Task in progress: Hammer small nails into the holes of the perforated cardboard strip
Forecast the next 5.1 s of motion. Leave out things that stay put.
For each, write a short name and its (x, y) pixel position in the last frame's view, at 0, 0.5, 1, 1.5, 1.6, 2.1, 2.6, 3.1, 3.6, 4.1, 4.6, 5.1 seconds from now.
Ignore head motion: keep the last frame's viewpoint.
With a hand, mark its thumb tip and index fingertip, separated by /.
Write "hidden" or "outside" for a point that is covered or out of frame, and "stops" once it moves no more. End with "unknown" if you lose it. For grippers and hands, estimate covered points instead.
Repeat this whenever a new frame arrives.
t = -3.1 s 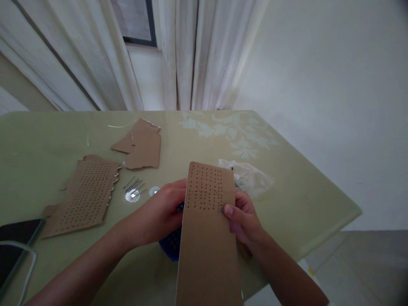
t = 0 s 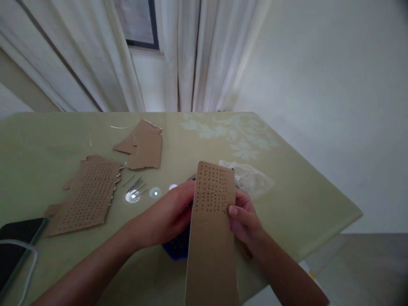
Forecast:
perforated cardboard strip: (213, 229) (204, 228) (203, 240) (201, 231) (204, 229) (198, 229) (199, 230) (194, 234) (193, 231) (193, 233) stops
small steel nail: hidden hidden hidden (191, 197) (182, 200) (153, 212) (159, 216) (161, 212) (158, 215) stops
left hand: (207, 207)/(220, 215) (219, 217)/(220, 215) (220, 215)/(216, 212) (191, 193)/(197, 196) (173, 176)/(178, 172) (150, 201)/(156, 208) (155, 208)/(164, 216) (157, 211)/(163, 217) (156, 214)/(162, 213) (155, 215)/(160, 215) (158, 217)/(164, 216) (158, 216)/(164, 216)
right hand: (229, 208)/(220, 200) (219, 205)/(216, 200) (213, 207)/(213, 201) (210, 201)/(212, 200) (212, 198)/(213, 197) (204, 198)/(205, 197) (203, 198)/(212, 202) (198, 205)/(210, 206) stops

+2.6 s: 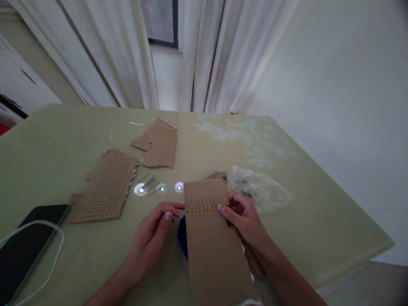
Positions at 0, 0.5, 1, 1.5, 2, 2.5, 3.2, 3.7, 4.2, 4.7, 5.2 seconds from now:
perforated cardboard strip: (214, 240) (208, 244) (207, 240) (206, 242) (206, 242) (205, 243) (204, 244) (206, 247) stops
wooden-handled hammer: (247, 249) (247, 249) (247, 249) (247, 249) (247, 249) (247, 249) (247, 249) (247, 249) (242, 228) (244, 226) (240, 223)
small steel nail: (172, 218) (174, 214) (171, 218) (171, 219) (173, 221) (173, 221) (173, 221) (175, 225) stops
left hand: (170, 211)/(176, 219) (172, 214)/(176, 220) (170, 217)/(177, 216) (169, 218)/(175, 218) (172, 220)/(178, 220) (173, 220)/(179, 220) (172, 220)/(178, 220) (170, 223)/(179, 223) (175, 220)/(182, 222) (177, 218)/(184, 220) (178, 217)/(183, 218)
right hand: (218, 206)/(226, 211) (212, 212)/(223, 214) (212, 210)/(224, 214) (211, 211)/(225, 215) (210, 212)/(224, 215) (210, 212)/(224, 217) (210, 213)/(223, 217) (223, 194)/(227, 195) (224, 201)/(222, 195) (229, 223)/(229, 232) (219, 227)/(222, 233)

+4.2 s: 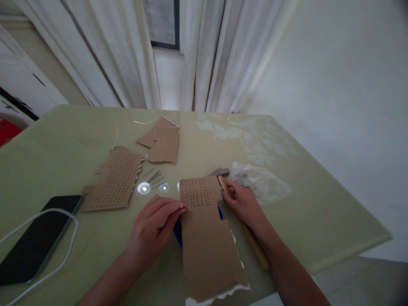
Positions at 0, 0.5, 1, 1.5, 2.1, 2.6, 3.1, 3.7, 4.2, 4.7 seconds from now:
perforated cardboard strip: (207, 233) (207, 233) (207, 233) (207, 233) (207, 233) (208, 230) (206, 225) stops
wooden-handled hammer: (242, 219) (236, 233) (225, 241) (230, 239) (218, 237) (219, 234) (208, 227) (202, 225) (202, 220) (217, 186)
left hand: (179, 208)/(186, 209) (181, 206)/(187, 208) (182, 205)/(186, 207) (182, 207)/(187, 208) (183, 207)/(188, 211) (191, 216)/(187, 190) (189, 213)/(184, 187) (188, 212)/(183, 185) (188, 212)/(182, 185) (158, 187)/(161, 182)
right hand: (224, 194)/(223, 189) (228, 207)/(228, 217) (219, 210)/(222, 218) (220, 208)/(227, 218) (216, 210)/(218, 214) (221, 206)/(222, 209) (214, 206)/(215, 210) (207, 206)/(210, 211) (206, 205)/(212, 214) (219, 176)/(223, 188)

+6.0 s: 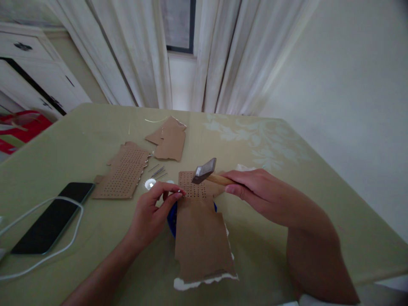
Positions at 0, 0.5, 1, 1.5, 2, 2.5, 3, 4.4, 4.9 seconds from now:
wooden-handled hammer: (233, 184) (233, 185) (234, 186) (232, 188) (228, 192) (222, 194) (228, 190) (235, 183) (238, 182)
left hand: (178, 192)/(180, 193) (178, 193)/(182, 194) (179, 193)/(182, 194) (179, 194)/(183, 195) (180, 195)/(182, 198) (180, 195)/(182, 199) (188, 209)/(184, 185) unknown
right hand: (223, 187)/(214, 186) (221, 189)/(215, 190) (222, 191)/(211, 185) (219, 194)/(209, 188) (215, 198)/(209, 194) (213, 199)/(211, 201) (216, 195)/(208, 193) (226, 184)/(224, 191) (229, 185)/(226, 193)

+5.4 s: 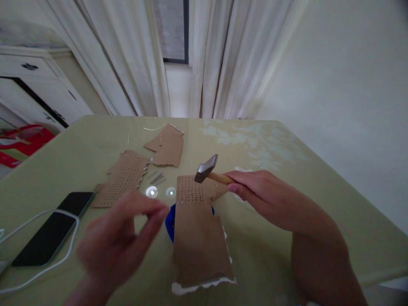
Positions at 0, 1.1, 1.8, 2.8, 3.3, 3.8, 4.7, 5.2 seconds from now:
wooden-handled hammer: (235, 183) (228, 190) (230, 190) (226, 195) (227, 195) (226, 195) (228, 189) (226, 193)
small steel nail: hidden (160, 183) (171, 192) (181, 197) (182, 197) (181, 197) (187, 200) (187, 201)
left hand: (159, 199)/(160, 199) (158, 186)/(159, 187) (171, 193)/(172, 193) (182, 200)/(185, 200) (182, 200)/(185, 201) (181, 199)/(185, 200) (183, 202)/(187, 202) (183, 202)/(187, 205)
right hand: (226, 185)/(227, 194) (217, 193)/(218, 200) (218, 193)/(217, 200) (214, 197)/(216, 204) (214, 196)/(217, 204) (214, 196)/(218, 204) (217, 192)/(214, 198) (215, 198)/(212, 203)

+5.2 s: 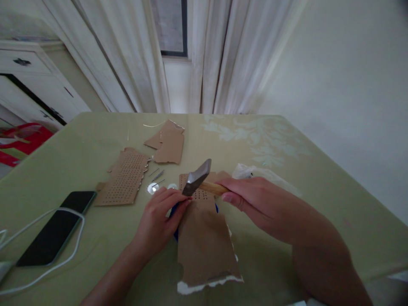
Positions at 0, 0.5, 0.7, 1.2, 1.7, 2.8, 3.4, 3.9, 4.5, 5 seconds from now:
wooden-handled hammer: (230, 191) (227, 197) (229, 194) (222, 197) (224, 194) (231, 190) (240, 191) (237, 193) stops
small steel nail: hidden hidden hidden hidden hidden hidden (176, 194) (185, 192) (184, 194) (188, 196)
left hand: (186, 200)/(190, 203) (186, 201)/(190, 203) (186, 201)/(189, 202) (188, 206)/(184, 193) (188, 207)/(186, 193) (161, 186)/(162, 188) (181, 192)/(182, 191) (185, 195)/(188, 194) (184, 196)/(188, 196) (186, 197)/(192, 198)
right hand: (220, 197)/(217, 201) (217, 200)/(217, 203) (217, 199)/(217, 203) (214, 200)/(214, 203) (211, 199)/(208, 201) (219, 193)/(213, 193) (226, 194)/(220, 194) (225, 197)/(218, 193) (224, 195)/(218, 193) (224, 193)/(217, 191)

